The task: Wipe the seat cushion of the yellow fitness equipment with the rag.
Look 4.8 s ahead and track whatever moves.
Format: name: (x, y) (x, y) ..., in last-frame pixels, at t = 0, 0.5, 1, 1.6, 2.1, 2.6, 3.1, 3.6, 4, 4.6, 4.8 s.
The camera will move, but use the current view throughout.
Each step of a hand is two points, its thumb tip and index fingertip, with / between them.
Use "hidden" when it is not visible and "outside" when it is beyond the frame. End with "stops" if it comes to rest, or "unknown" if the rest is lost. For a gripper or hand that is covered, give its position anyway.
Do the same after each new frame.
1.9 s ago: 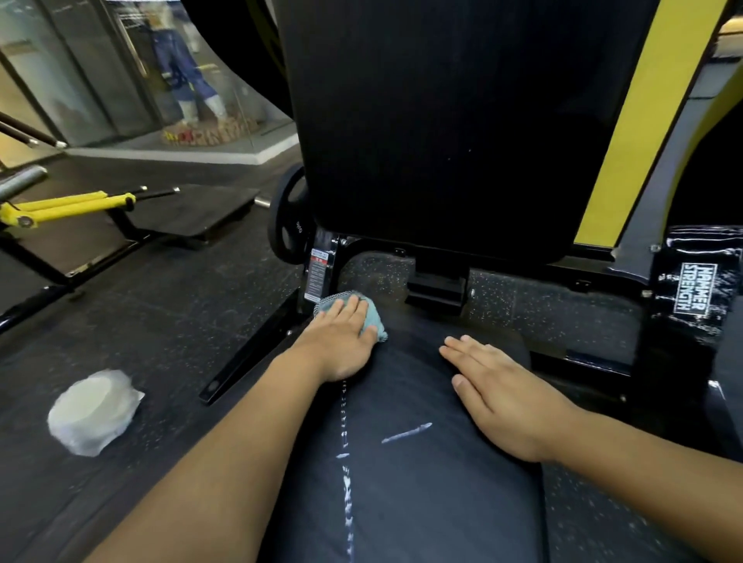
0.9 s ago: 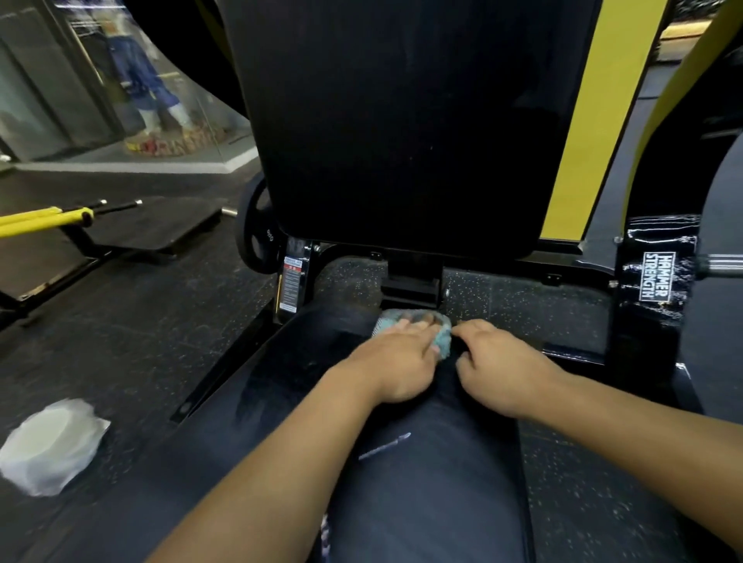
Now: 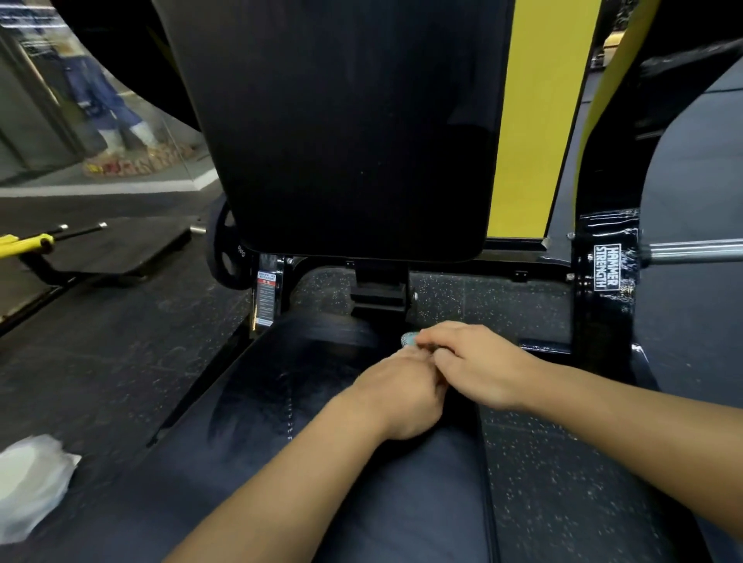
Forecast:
teal cleaning rag: (411, 341) (314, 351) (283, 462) (276, 521) (261, 397) (283, 510) (269, 501) (242, 426) (286, 370) (285, 402) (293, 356)
left hand: (441, 376)/(445, 367) (306, 363)/(315, 329) (243, 503)/(306, 441) outside/(301, 507) (233, 419)/(265, 372) (241, 552)/(307, 492) (288, 546)/(298, 457) (266, 440)/(246, 391) (289, 387)/(282, 352) (282, 427)/(285, 377) (290, 373)/(291, 340)
right hand: (442, 352)/(413, 344) (393, 379)/(380, 350) (393, 380)/(378, 350) (341, 379)/(319, 355) (349, 377)/(322, 358) (349, 377)/(321, 358) (349, 376)/(323, 357) (364, 365)/(344, 339) (357, 370)/(334, 345) stops

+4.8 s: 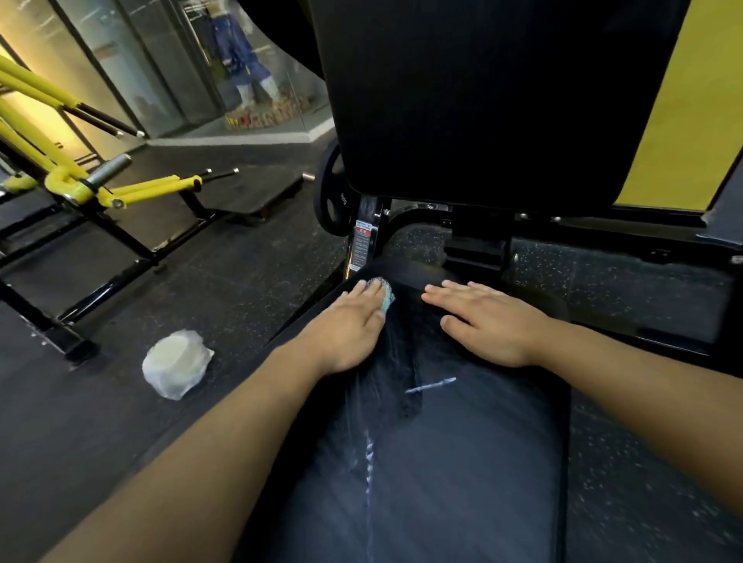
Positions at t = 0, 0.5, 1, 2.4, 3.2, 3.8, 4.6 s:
teal cleaning rag: (382, 296) (389, 375) (412, 355) (352, 291) (343, 305) (383, 304) (359, 258)
left hand: (378, 310)/(382, 281) (360, 392)/(399, 350) (380, 369)/(422, 334) (326, 255)/(343, 275) (287, 233)/(286, 251) (364, 310)/(368, 230) (297, 275)/(281, 259)
right hand: (445, 315)/(424, 291) (446, 316)/(424, 292) (446, 317)/(425, 292) (380, 206)/(377, 223) (391, 268)/(367, 272) (339, 244)/(314, 250) (453, 202)/(435, 208)

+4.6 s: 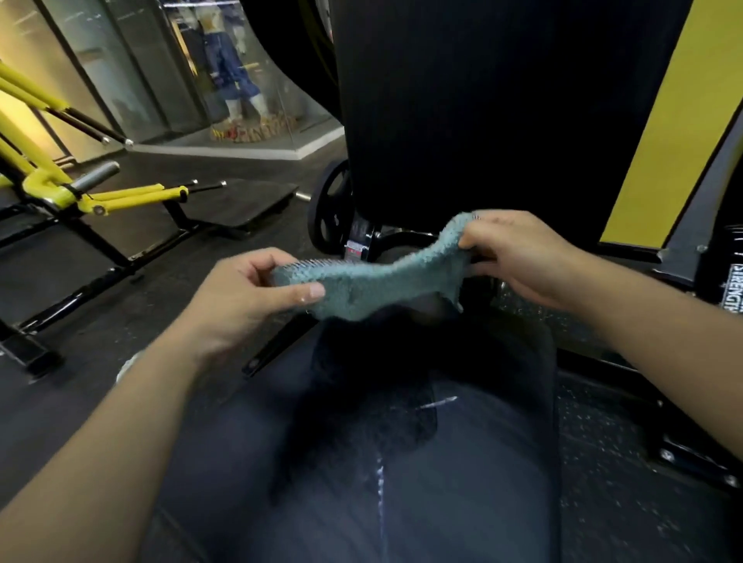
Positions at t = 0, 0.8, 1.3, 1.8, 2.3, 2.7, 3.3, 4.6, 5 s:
teal cleaning rag: (377, 286) (389, 355) (368, 353) (411, 350) (412, 350) (413, 375) (410, 332) (478, 389) (388, 354)
left hand: (322, 300)/(307, 284) (335, 344)/(304, 338) (304, 365)/(302, 354) (417, 322)/(416, 322) (430, 365)/(443, 333) (427, 399)/(438, 355) (397, 336)/(404, 313) (477, 390)/(461, 396) (398, 349)/(375, 358)
right hand: (461, 240)/(444, 244) (446, 324)/(450, 301) (425, 349)/(420, 335) (480, 325)/(471, 322) (485, 341)/(467, 318) (487, 339)/(468, 315) (489, 339)/(476, 312) stops

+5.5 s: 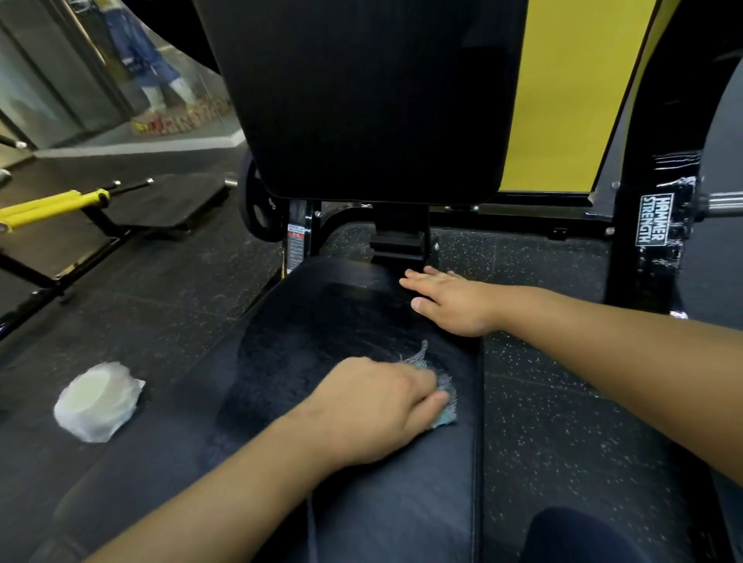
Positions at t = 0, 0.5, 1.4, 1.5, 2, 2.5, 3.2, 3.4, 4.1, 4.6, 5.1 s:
teal cleaning rag: (432, 391) (450, 369) (468, 407) (482, 372) (463, 373) (300, 367) (237, 346) (282, 333) (296, 362) (249, 349) (257, 359)
left hand: (446, 392)/(410, 399) (459, 362)/(431, 373) (480, 395)/(440, 399) (486, 357)/(459, 370) (463, 362)/(436, 373) (303, 361)/(280, 369) (235, 338)/(221, 360) (280, 326)/(273, 340) (291, 354)/(277, 364) (249, 341)/(229, 365) (263, 379)/(260, 336)
right hand: (415, 299)/(403, 276) (418, 298)/(405, 276) (434, 308)/(414, 293) (437, 308)/(416, 294) (436, 309)/(413, 295) (414, 328)/(404, 299) (334, 379)/(326, 326) (332, 370)/(323, 324) stops

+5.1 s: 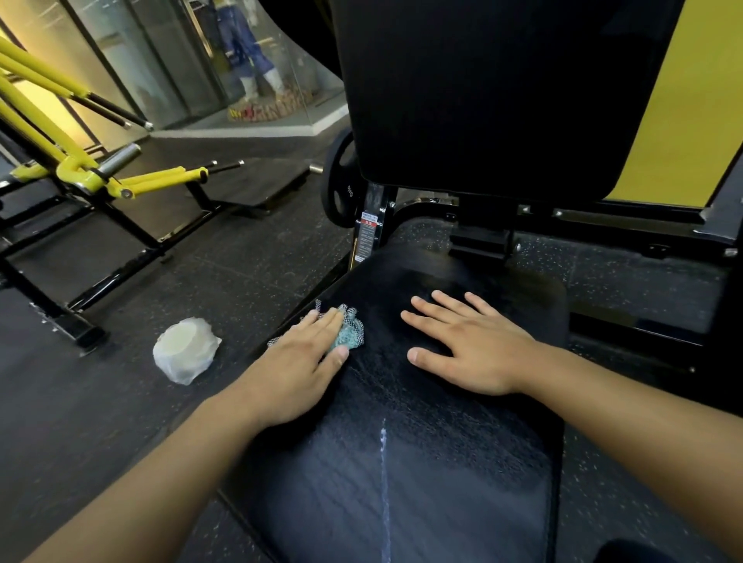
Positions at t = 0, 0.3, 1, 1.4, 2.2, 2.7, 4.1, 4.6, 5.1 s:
teal cleaning rag: (338, 330) (347, 331) (307, 336) (405, 408) (392, 418) (300, 380) (490, 546) (344, 448) (433, 532)
left hand: (343, 348)/(341, 310) (346, 337)/(350, 305) (296, 347)/(308, 313) (403, 420)/(423, 369) (375, 433)/(401, 374) (280, 394)/(308, 348) (453, 557)/(502, 471) (325, 469)/(353, 396) (402, 546)/(445, 461)
right hand: (413, 351)/(404, 309) (413, 350)/(403, 309) (413, 350)/(404, 309) (413, 350)/(404, 311) (411, 361)/(395, 325) (411, 368)/(391, 336) (414, 376)/(386, 346) (415, 381)/(387, 351) (414, 383)/(384, 353)

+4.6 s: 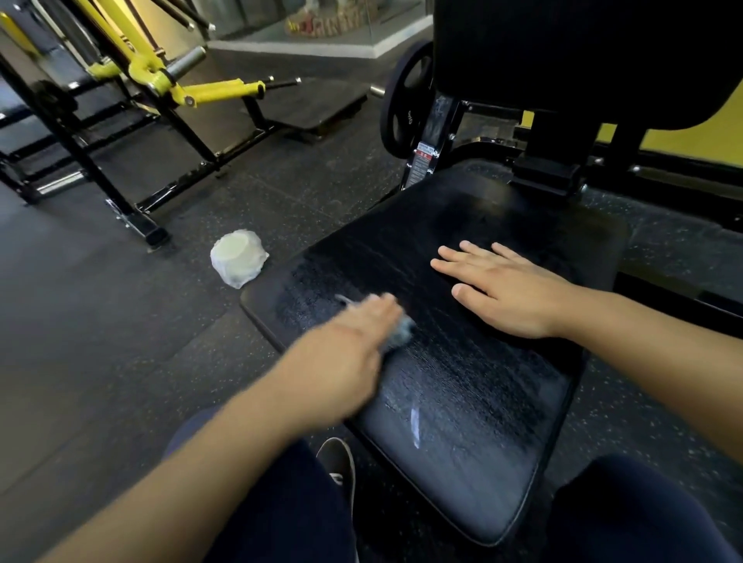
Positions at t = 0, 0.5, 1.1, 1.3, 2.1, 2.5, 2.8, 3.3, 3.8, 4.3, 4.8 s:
teal cleaning rag: (389, 326) (459, 392) (464, 440) (394, 370) (547, 501) (307, 296) (309, 283) (323, 259) (318, 256) (319, 255) (353, 260)
left hand: (370, 339)/(402, 286) (431, 398)/(479, 342) (416, 450)/(474, 396) (373, 387)/(406, 331) (514, 537)/(553, 466) (288, 306)/(308, 271) (292, 296)/(311, 257) (305, 266)/(321, 238) (297, 262)/(314, 233) (299, 260)/(315, 231) (342, 262)/(360, 226)
right hand: (458, 287)/(434, 260) (456, 288)/(431, 261) (457, 292)/(430, 265) (451, 315)/(421, 286) (456, 325)/(424, 295) (454, 325)/(420, 297) (452, 322)/(417, 295) (427, 310)/(397, 282) (419, 302)/(390, 277) (415, 301)/(388, 272) (410, 293)/(385, 262)

